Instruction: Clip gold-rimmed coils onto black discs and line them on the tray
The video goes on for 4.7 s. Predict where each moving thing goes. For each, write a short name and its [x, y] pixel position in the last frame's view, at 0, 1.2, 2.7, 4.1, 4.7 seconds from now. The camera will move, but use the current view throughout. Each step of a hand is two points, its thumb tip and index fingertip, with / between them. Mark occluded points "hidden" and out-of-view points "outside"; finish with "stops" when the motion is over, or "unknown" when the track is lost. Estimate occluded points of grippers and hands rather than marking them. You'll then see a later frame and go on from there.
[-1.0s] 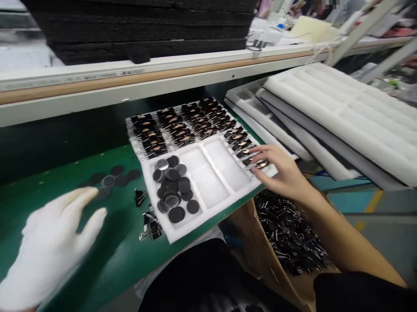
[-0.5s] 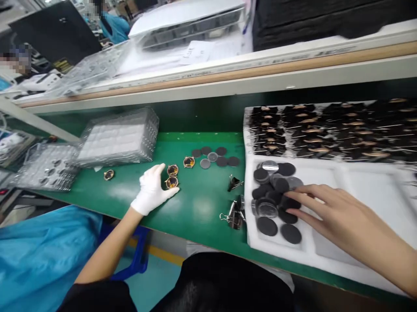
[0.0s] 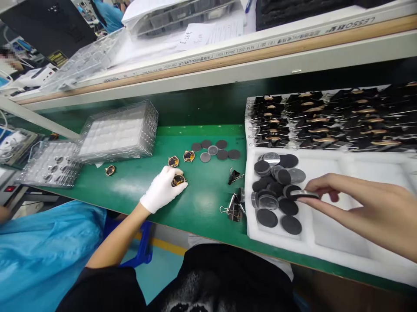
gold-rimmed coil: [178, 180] [252, 162] [268, 170] [277, 156] [294, 150]
black disc: [304, 196] [252, 168] [265, 178] [275, 161] [294, 156]
black binder clip: [233, 176] hidden [251, 173] [259, 166] [283, 168]
left hand: [183, 181]/[181, 175] [253, 168]/[254, 145] [245, 186]/[220, 178] [254, 177]/[231, 181] [243, 199]/[216, 193]
right hand: [306, 201]/[306, 196] [252, 172]/[253, 166] [264, 174]/[258, 172] [275, 156]/[268, 159] [295, 146]/[289, 154]

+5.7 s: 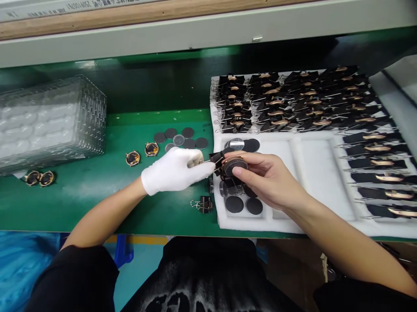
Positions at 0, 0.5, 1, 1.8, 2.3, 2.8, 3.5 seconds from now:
gold-rimmed coil: [234, 162] [237, 162] [251, 160] [246, 176] [229, 170] [223, 170] [318, 136]
black disc: [235, 167] [238, 165] [251, 162] [250, 180] [236, 174] [240, 178] [348, 143]
black binder clip: [227, 174] [239, 176] [261, 175] [265, 179] [251, 175] [239, 171] [336, 135]
black binder clip: [217, 160] [221, 156] [219, 156] [234, 186] [219, 168] [214, 173] [311, 141]
left hand: [211, 164]/[193, 173] [215, 167]/[196, 171] [214, 159]/[193, 174] [229, 190]/[204, 204] [215, 151]/[211, 179] [218, 185]/[217, 176] [219, 194]/[225, 172]
right hand: [231, 169]/[224, 159] [232, 164]/[226, 157] [241, 165]/[236, 162] [245, 192]/[246, 195] [236, 166]/[223, 157] [234, 188]/[230, 174] [337, 148]/[326, 142]

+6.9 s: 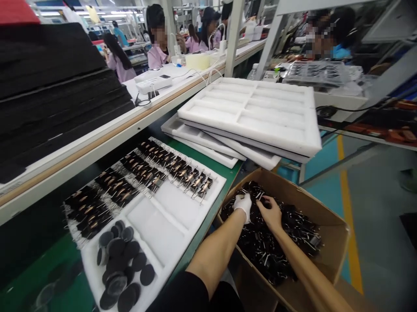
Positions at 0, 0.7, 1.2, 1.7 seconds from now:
bunch of black binder clips: [257, 205] [269, 210] [283, 220] outside
left hand: [253, 195]/[250, 195] [258, 195]/[259, 196] [265, 197]/[265, 197] outside
right hand: [257, 197]/[260, 196] [263, 207]/[271, 205] [269, 221]/[280, 209] outside

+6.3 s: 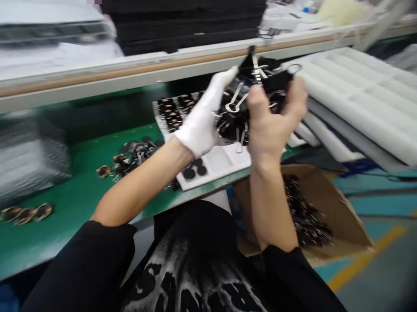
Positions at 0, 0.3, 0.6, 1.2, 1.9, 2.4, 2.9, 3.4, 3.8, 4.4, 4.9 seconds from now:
gold-rimmed coil: [119, 159] [119, 159] [119, 159] [119, 159] [119, 159] [119, 159] [119, 159] [119, 159] [119, 159] [119, 159] [103, 169]
bunch of black binder clips: [253, 97] [126, 137] [132, 151] [150, 155] [145, 155] stops
left hand: [208, 65]/[226, 88] [102, 112]/[125, 127] [111, 135]/[123, 136] [127, 144]/[134, 141] [127, 143]/[123, 132] [113, 152]/[110, 134] [70, 148]/[77, 138] [106, 184]/[109, 162] [111, 176]/[111, 173] [114, 179]/[113, 171] [101, 172]/[111, 165]
right hand: [255, 93]/[262, 85] [115, 127]/[132, 124] [123, 144]/[131, 134] [139, 155]/[141, 144] [134, 222]/[131, 222] [129, 212]/[132, 200] [133, 153]/[133, 147] [148, 153]/[142, 145] [159, 161]/[149, 155] [165, 161]/[154, 156] [170, 163]/[159, 158]

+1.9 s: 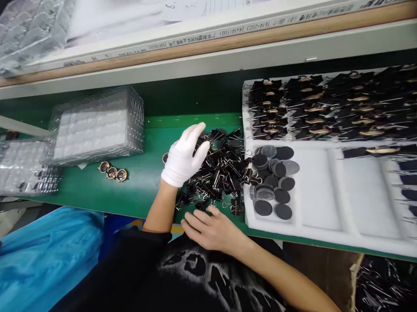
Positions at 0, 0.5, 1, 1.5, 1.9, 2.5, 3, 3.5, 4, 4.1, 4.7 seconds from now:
gold-rimmed coil: [166, 159] [166, 159] [166, 159] [166, 159] [170, 156] [173, 158] hidden hidden hidden hidden [156, 159]
gold-rimmed coil: [183, 153] [183, 153] [183, 153] [183, 153] [183, 153] [183, 153] [170, 154] [166, 163] [166, 161] [161, 152] [331, 217]
left hand: [207, 144]/[205, 125] [189, 151]/[196, 133] [152, 138]/[159, 124] [168, 168]/[175, 146] [173, 161]/[173, 157] [175, 165]/[175, 155] [166, 156]/[175, 149] [163, 155]/[166, 146] [165, 166]/[166, 156] [171, 158]/[171, 147] [280, 175]/[285, 166]
right hand: [189, 231]/[187, 229] [190, 226]/[194, 212] [214, 164]/[215, 156] [232, 170]/[227, 156] [250, 196]/[241, 185] [257, 199]/[245, 187] [266, 208]/[256, 197] [240, 227]/[231, 220] [246, 230]/[237, 226] [247, 225]/[238, 216] [360, 223]/[340, 197]

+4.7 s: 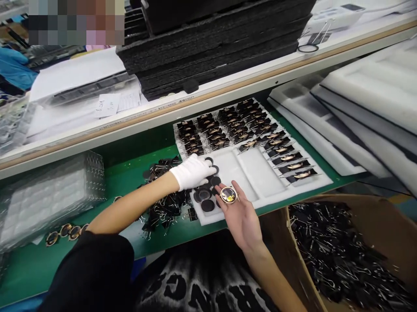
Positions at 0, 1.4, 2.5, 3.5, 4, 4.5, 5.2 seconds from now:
gold-rimmed coil: [228, 195] [196, 208] [182, 200] [195, 183] [198, 184] [198, 185] [187, 195]
black disc: hidden [200, 209] [185, 202] [197, 183] [200, 187] [200, 187] [189, 198]
black binder clip: hidden hidden [175, 200] [187, 190] [193, 195] [195, 196] [184, 206]
left hand: [206, 180]/[208, 173] [196, 215]/[183, 224] [171, 192]/[159, 202] [182, 202]/[165, 206] [190, 207]/[174, 214] [190, 211]/[180, 215] [157, 173]/[160, 177]
right hand: [239, 192]/[232, 181] [198, 211]/[196, 201] [183, 201]/[183, 195] [197, 181]/[198, 178] [196, 188]/[197, 184] [198, 184]/[201, 180] [186, 198]/[182, 193]

